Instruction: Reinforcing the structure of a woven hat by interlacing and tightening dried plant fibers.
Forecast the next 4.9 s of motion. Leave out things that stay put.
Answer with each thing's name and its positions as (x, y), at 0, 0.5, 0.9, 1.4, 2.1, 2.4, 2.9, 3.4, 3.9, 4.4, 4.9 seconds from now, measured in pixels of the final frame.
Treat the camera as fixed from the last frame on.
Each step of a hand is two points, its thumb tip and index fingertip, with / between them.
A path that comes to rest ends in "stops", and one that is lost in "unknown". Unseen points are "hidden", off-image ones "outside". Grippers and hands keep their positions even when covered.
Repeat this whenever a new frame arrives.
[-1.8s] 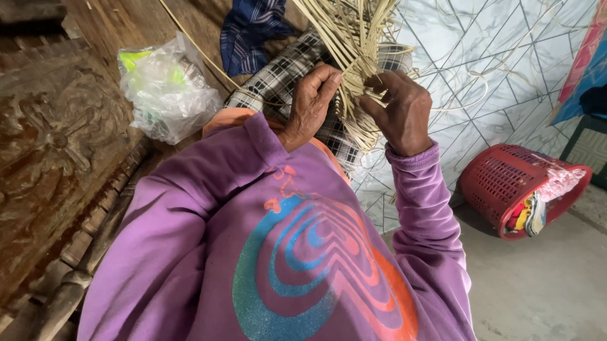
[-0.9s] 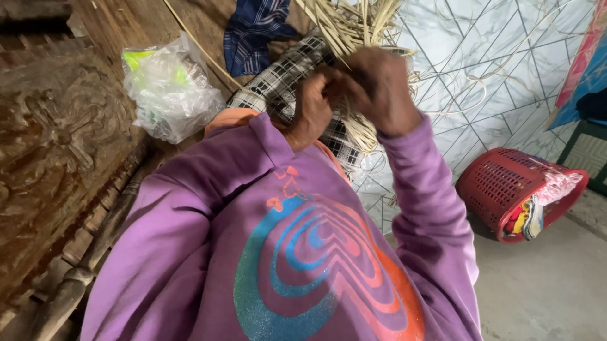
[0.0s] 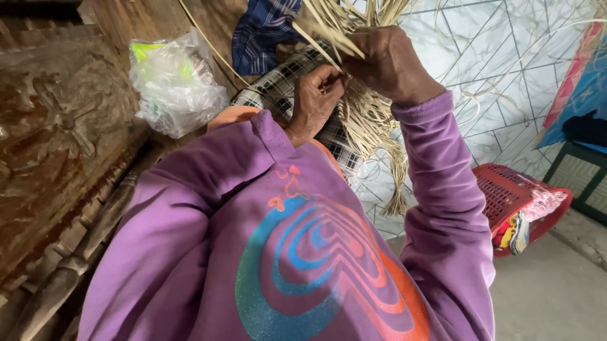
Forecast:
partly woven straw hat with loose fibers: (360, 87) (358, 47) (365, 73) (365, 77) (364, 66) (362, 64) (365, 69) (363, 63) (358, 60) (350, 76) (347, 50)
left hand: (342, 84)/(341, 85) (343, 78)/(340, 81) (343, 77)/(343, 83) (343, 71)/(341, 82) (348, 76)/(343, 88) (347, 79)/(344, 84) (343, 76)/(342, 88) (346, 76)/(346, 82) (337, 86)/(339, 71) (340, 75)/(335, 82) (343, 76)/(346, 74)
right hand: (342, 55)/(345, 62) (333, 91)/(336, 88) (373, 113)/(369, 109) (431, 136)/(432, 129) (360, 90)/(366, 90) (358, 89)/(366, 86) (366, 91)/(366, 103) (353, 95)/(360, 102) (331, 51)/(336, 61) (339, 51)/(341, 54) (324, 59)/(342, 53)

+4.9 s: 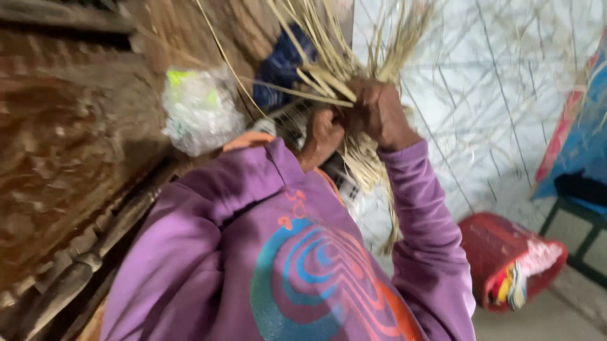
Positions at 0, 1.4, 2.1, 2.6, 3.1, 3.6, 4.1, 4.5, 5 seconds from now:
partly woven straw hat with loose fibers: (353, 99) (364, 117) (357, 113) (349, 104) (347, 108) (346, 106) (356, 110) stops
left hand: (349, 120)/(351, 119) (346, 114)/(332, 132) (344, 117)/(329, 133) (341, 124)/(340, 121) (332, 119)/(327, 124) (343, 119)/(344, 117) (337, 114)/(336, 124) (340, 119)/(324, 135) (344, 122)/(326, 134)
right hand: (334, 105)/(349, 101) (395, 158)/(397, 147) (358, 136)/(361, 137) (338, 108)/(342, 116) (333, 124)/(334, 116) (332, 101)/(335, 107) (367, 146)/(367, 149) (384, 146)/(388, 139) (359, 130)/(360, 133)

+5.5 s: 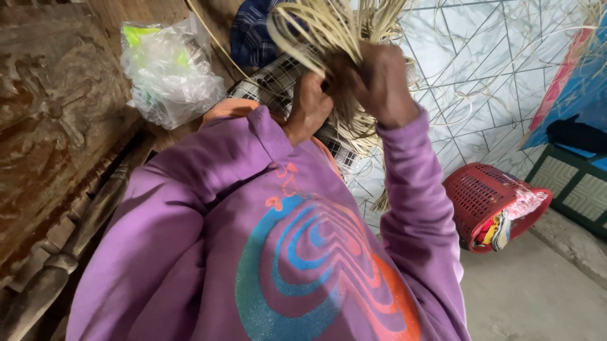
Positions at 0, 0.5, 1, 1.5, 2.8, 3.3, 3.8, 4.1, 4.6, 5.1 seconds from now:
partly woven straw hat with loose fibers: (349, 59) (357, 68) (354, 65) (355, 75) (369, 71) (359, 63) (367, 70) (364, 72) (364, 64) (363, 60)
left hand: (341, 86)/(335, 83) (342, 75)/(334, 86) (337, 85)/(336, 85) (345, 89)/(345, 90) (353, 82)/(349, 86) (347, 83)/(350, 70) (347, 77)/(347, 68) (352, 80)/(348, 62) (356, 80)/(348, 73) (334, 80)/(330, 92)
right hand: (340, 60)/(347, 74) (367, 98)/(368, 76) (341, 65)/(347, 66) (324, 58)/(334, 62) (373, 108)/(367, 102) (351, 61)/(350, 61) (372, 95)/(378, 81) (375, 64)/(369, 58) (355, 76)/(363, 69) (383, 98)/(386, 79)

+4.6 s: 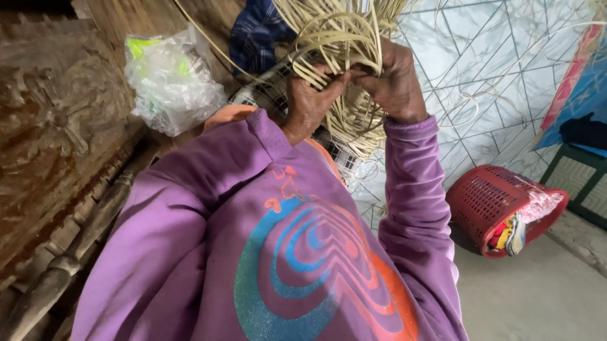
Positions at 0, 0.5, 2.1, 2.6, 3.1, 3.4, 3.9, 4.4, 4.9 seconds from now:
partly woven straw hat with loose fibers: (353, 64) (354, 61) (348, 57) (344, 58) (349, 55) (338, 52) (356, 60) (361, 53) (354, 52)
left hand: (347, 81)/(338, 75) (329, 83)/(326, 95) unknown
right hand: (344, 76)/(350, 69) (372, 96)/(371, 77) (347, 93)/(353, 63) (325, 110)/(367, 57) (323, 116)/(366, 58) (350, 137)/(370, 105) (402, 146)/(450, 104) (314, 90)/(374, 35) (309, 93)/(372, 36)

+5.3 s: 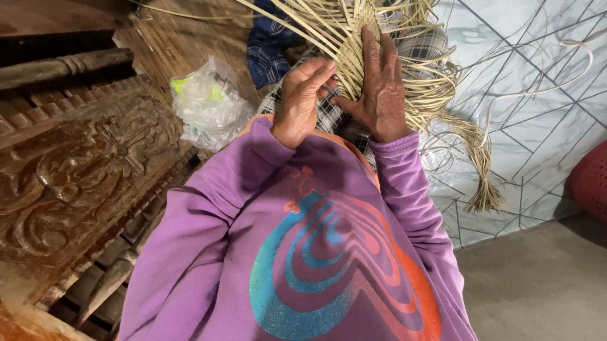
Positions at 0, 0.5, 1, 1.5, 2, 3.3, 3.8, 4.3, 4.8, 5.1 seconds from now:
partly woven straw hat with loose fibers: (358, 47) (356, 43) (352, 47) (357, 37) (350, 52) (342, 45) (347, 53) (376, 72) (378, 69) (384, 71)
left hand: (330, 68)/(334, 64) (323, 69)/(321, 63) (331, 74)/(323, 71) (321, 77)/(320, 68) (320, 63)/(314, 85) (302, 42)/(313, 38) (313, 47)/(327, 45) (328, 62)/(339, 59) (324, 77)/(335, 67) (334, 77)/(344, 67)
right hand: (335, 98)/(367, 29) (335, 105)/(365, 31) (334, 108)/(364, 35) (343, 76)/(342, 78) (457, 99)/(449, 111) (411, 121)/(408, 96) (431, 184)/(453, 161) (390, 105)/(409, 76) (367, 102)/(429, 75) (394, 108)/(427, 87)

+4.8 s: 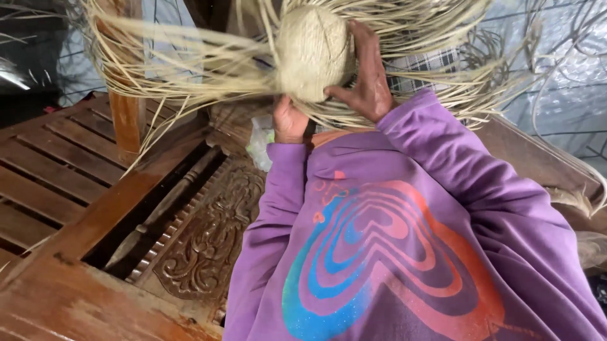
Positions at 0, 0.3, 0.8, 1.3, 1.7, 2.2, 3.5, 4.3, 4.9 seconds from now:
partly woven straw hat with loose fibers: (315, 53) (311, 57) (307, 57) (314, 59) (324, 63) (327, 68) (326, 59) (330, 60) (327, 63)
left hand: (287, 94)/(291, 78) (286, 93)/(290, 76) (298, 92)/(307, 82) (299, 93)/(308, 80) (308, 98)/(320, 92) (306, 104)/(318, 85) (321, 105)/(321, 92) (319, 100)/(302, 87) (312, 101)/(304, 80)
right hand: (319, 93)/(345, 25) (333, 87)/(352, 38) (317, 106)/(338, 39) (323, 103)/(345, 40) (334, 109)/(350, 48) (352, 97)/(356, 49) (330, 104)/(323, 52) (326, 104)/(330, 46) (332, 110)/(327, 53)

